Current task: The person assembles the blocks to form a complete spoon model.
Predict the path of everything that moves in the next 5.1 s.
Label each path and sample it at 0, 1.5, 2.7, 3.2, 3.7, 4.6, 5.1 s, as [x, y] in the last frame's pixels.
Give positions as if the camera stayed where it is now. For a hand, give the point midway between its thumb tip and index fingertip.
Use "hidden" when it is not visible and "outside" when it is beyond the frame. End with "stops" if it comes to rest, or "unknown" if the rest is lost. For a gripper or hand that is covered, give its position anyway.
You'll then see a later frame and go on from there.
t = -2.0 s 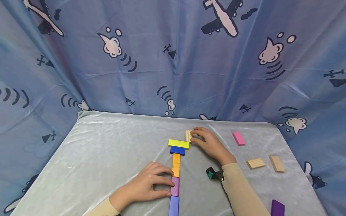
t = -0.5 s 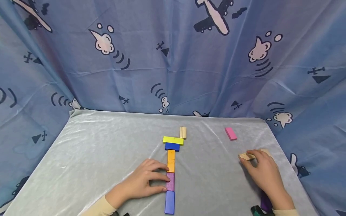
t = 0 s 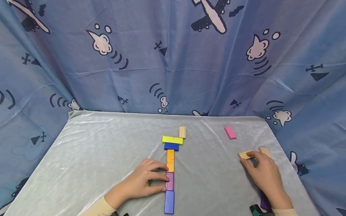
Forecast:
striped natural wooden block: [247, 155] [233, 145] [176, 128] [166, 126] [163, 128] [162, 130] [162, 131]
right hand: [250, 157] [236, 146] [182, 131] [172, 127] [169, 130] stops

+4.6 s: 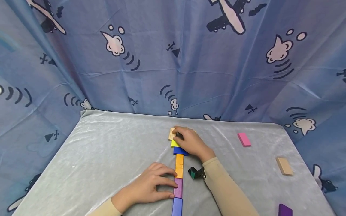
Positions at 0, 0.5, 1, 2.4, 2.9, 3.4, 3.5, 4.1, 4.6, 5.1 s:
pink block: [244, 140] [244, 140] [244, 140] hidden [243, 140] [243, 138] [244, 137] [242, 136] [239, 134] [225, 129]
right hand: [178, 135] [179, 135] [178, 135] [239, 125] [245, 130] [246, 133] [246, 133] [245, 135] [241, 133] [228, 128]

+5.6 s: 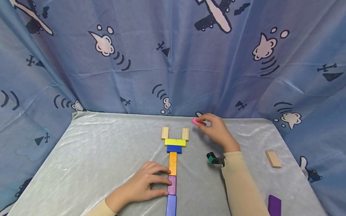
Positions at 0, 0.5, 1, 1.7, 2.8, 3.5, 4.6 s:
pink block: [198, 122] [183, 127] [175, 131] [175, 134] stops
right hand: [202, 123] [187, 128] [179, 133] [179, 135] [179, 135] [197, 139] [273, 194]

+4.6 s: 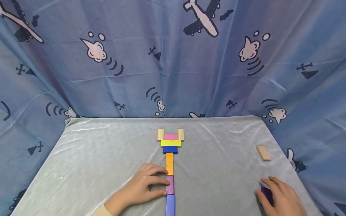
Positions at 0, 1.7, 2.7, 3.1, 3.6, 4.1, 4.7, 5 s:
dark purple block: [268, 196] [254, 178] [200, 144] [186, 133] [172, 129] stops
right hand: [264, 186] [256, 178] [206, 147] [192, 136] [178, 131] [175, 131] [176, 133] [185, 133]

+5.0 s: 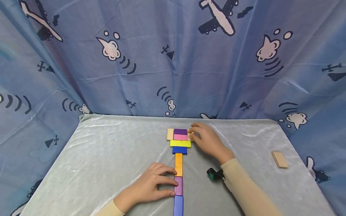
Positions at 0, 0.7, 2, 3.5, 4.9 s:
plain tan wooden block: [280, 160] [280, 160] [280, 160] [279, 160] [215, 130]
right hand: [195, 134] [235, 146] [287, 166] [288, 166] [224, 133]

